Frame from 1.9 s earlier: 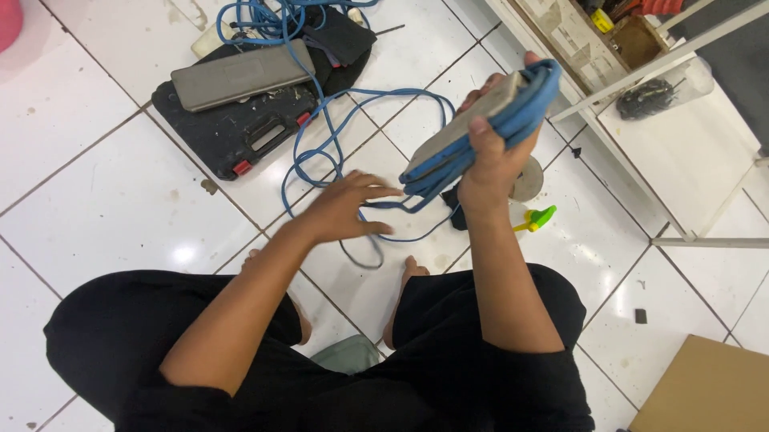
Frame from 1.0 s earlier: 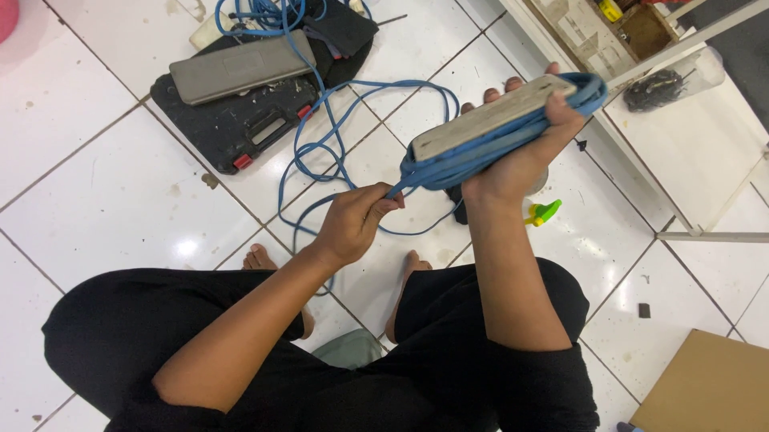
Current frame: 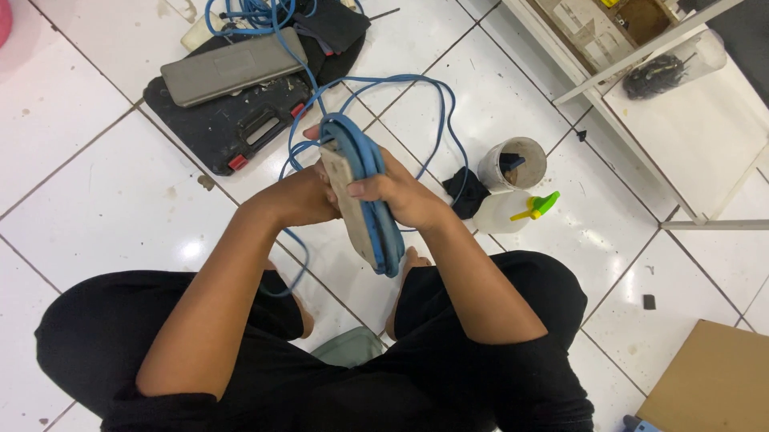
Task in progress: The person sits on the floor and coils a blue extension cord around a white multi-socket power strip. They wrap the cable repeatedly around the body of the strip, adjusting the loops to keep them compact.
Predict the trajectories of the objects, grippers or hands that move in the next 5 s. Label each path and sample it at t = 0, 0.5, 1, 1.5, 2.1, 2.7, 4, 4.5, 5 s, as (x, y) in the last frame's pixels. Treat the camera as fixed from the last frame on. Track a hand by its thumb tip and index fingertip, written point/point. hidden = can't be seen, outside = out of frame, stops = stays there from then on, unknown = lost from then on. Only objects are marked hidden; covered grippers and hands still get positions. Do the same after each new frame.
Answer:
white power strip with blue extension cord: (358, 196) (367, 202) (357, 210) (378, 138) (397, 152) (385, 163) (367, 210) (366, 228) (361, 154)
left hand: (352, 218)/(360, 187) (307, 165)/(309, 156) (305, 164)/(317, 153) (352, 126)/(364, 122) (376, 136)/(380, 116) (375, 146)/(354, 91) (333, 161)/(353, 150) (313, 150)/(315, 142) (345, 127)/(324, 118)
right hand: (333, 194)/(303, 152) (339, 191)/(340, 171) (330, 220)/(326, 169) (350, 176)/(389, 97) (379, 106)/(428, 79) (394, 117)/(408, 89) (314, 197)/(341, 130) (319, 231)/(350, 198) (318, 178)/(385, 117)

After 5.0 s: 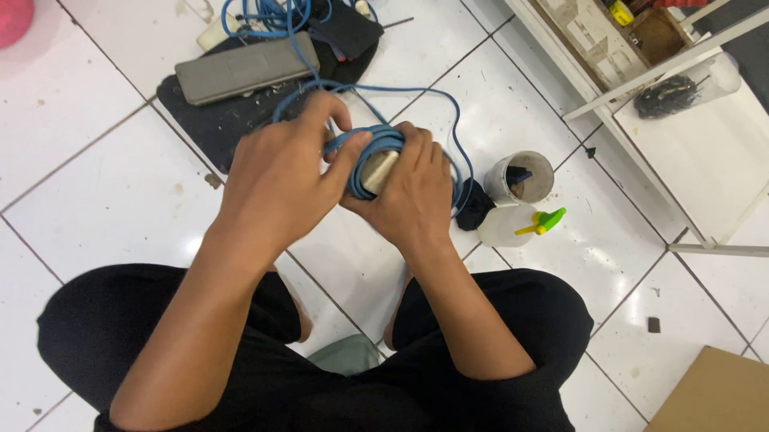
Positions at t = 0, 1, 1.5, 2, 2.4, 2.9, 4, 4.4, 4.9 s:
white power strip with blue extension cord: (375, 166) (382, 156) (370, 153) (351, 195) (331, 171) (318, 159) (345, 166) (370, 160) (402, 160)
left hand: (362, 139)/(341, 129) (379, 170)/(379, 154) (397, 188)/(353, 184) (358, 170)/(324, 180) (333, 143)/(305, 154) (309, 110)/(291, 125) (301, 119)/(333, 62) (335, 95)/(331, 101) (318, 137)/(303, 163)
right hand: (330, 187)/(401, 128) (338, 188)/(391, 110) (335, 183)/(396, 103) (332, 199)/(337, 160) (380, 149)/(361, 155) (407, 151)/(379, 149) (334, 188)/(368, 147) (361, 171)/(387, 140) (406, 152)/(405, 149)

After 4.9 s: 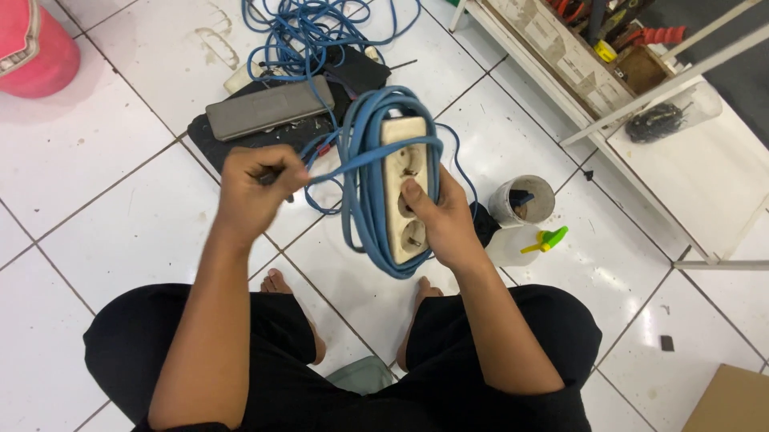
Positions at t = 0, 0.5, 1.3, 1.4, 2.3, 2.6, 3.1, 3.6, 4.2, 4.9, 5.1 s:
white power strip with blue extension cord: (396, 185) (363, 288) (418, 192) (413, 189) (366, 272) (386, 205) (415, 150) (396, 179) (386, 188) (376, 186) (375, 181)
left hand: (320, 166)/(306, 189) (370, 199)/(329, 206) (367, 205)/(362, 228) (372, 215)/(368, 243) (380, 213)/(364, 212) (368, 186)/(374, 181) (373, 223)/(380, 220) (375, 254)/(370, 197) (384, 205)/(381, 153) (371, 176)/(361, 170) (390, 190)/(369, 155)
right hand: (400, 178)/(400, 176) (342, 297)/(360, 260) (403, 182)/(428, 167) (405, 184)/(427, 169) (348, 286)/(373, 244) (374, 228)/(412, 167) (396, 171)/(451, 134) (401, 203)/(415, 150) (391, 219)/(399, 161) (384, 203)/(425, 187) (387, 192)/(426, 184)

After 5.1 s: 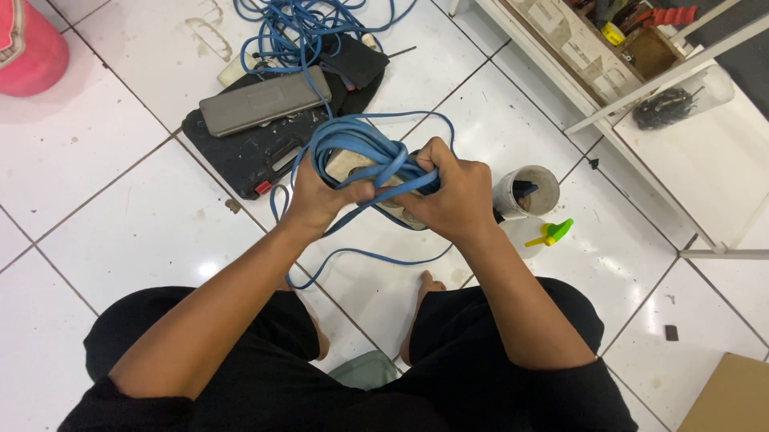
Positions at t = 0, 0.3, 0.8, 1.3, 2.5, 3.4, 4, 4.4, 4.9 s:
white power strip with blue extension cord: (375, 174) (374, 174) (368, 165) (348, 140) (334, 149) (287, 133) (301, 147) (268, 110) (307, 134)
left hand: (391, 183)/(369, 146) (394, 189)/(371, 149) (382, 171)/(349, 150) (363, 153)/(319, 128) (338, 170)/(317, 119) (256, 110)/(240, 102) (309, 171)/(274, 123) (269, 112)/(219, 101) (269, 119)/(265, 137)
right hand: (388, 184)/(428, 176) (390, 196)/(420, 167) (405, 143)/(423, 131) (411, 158)/(382, 171) (396, 146)/(407, 154) (354, 185)/(370, 203) (394, 137)/(379, 155) (357, 172)/(337, 184) (336, 188)/(339, 213)

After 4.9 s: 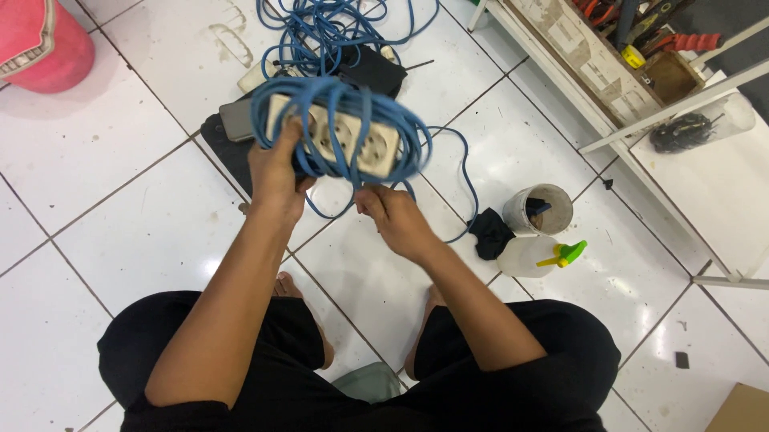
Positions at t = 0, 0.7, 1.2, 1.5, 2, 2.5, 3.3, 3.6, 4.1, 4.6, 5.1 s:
white power strip with blue extension cord: (336, 132) (329, 163) (317, 125) (337, 144) (326, 238) (343, 168) (363, 146) (370, 150) (358, 153) (327, 160) (344, 168)
left hand: (302, 116)/(296, 133) (330, 169)/(304, 133) (285, 118)/(270, 130) (302, 120)/(295, 142) (340, 237)/(334, 208) (355, 185)/(329, 154) (313, 147)/(314, 153) (312, 159)/(315, 156) (311, 150)/(304, 131) (292, 135)/(289, 110) (313, 132)/(311, 129)
right hand: (361, 186)/(361, 210) (407, 193)/(415, 194) (389, 180)/(355, 214) (341, 231)/(367, 232) (407, 202)/(421, 190) (370, 173)/(362, 164) (353, 217)/(357, 205) (354, 205)/(342, 218) (337, 214)/(338, 212) (415, 177)/(417, 211) (424, 152)/(420, 180)

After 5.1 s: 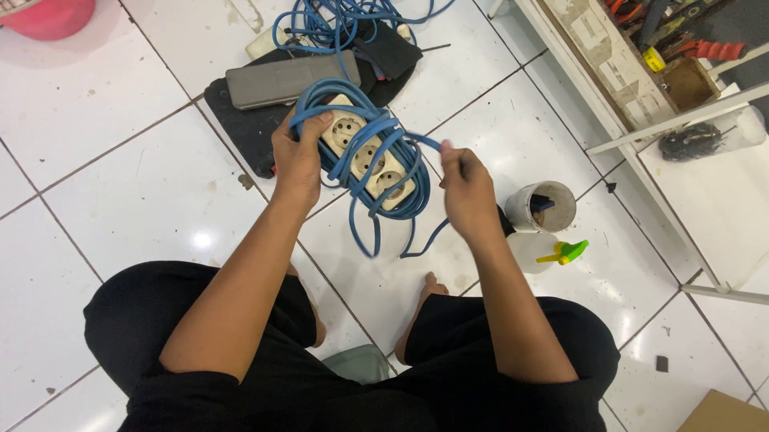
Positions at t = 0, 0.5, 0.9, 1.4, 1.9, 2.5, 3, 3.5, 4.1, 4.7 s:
white power strip with blue extension cord: (363, 151) (355, 138) (374, 155) (383, 159) (382, 157) (368, 143) (375, 141) (381, 162) (349, 141) (326, 121)
left hand: (334, 110)/(331, 107) (318, 89)/(317, 107) (360, 126)/(347, 107) (404, 165)/(364, 123) (378, 146)/(354, 119) (376, 147)/(339, 101) (387, 155)/(338, 109) (377, 138)/(355, 130) (360, 161)/(337, 89) (310, 107)/(283, 103)
right hand: (448, 141)/(438, 170) (437, 133)/(391, 153) (431, 156)/(432, 144) (431, 146)/(432, 143) (462, 141)/(414, 127) (434, 163)/(435, 151) (408, 194)/(374, 214) (344, 206)/(351, 222) (443, 158)/(432, 169) (337, 190)/(325, 216)

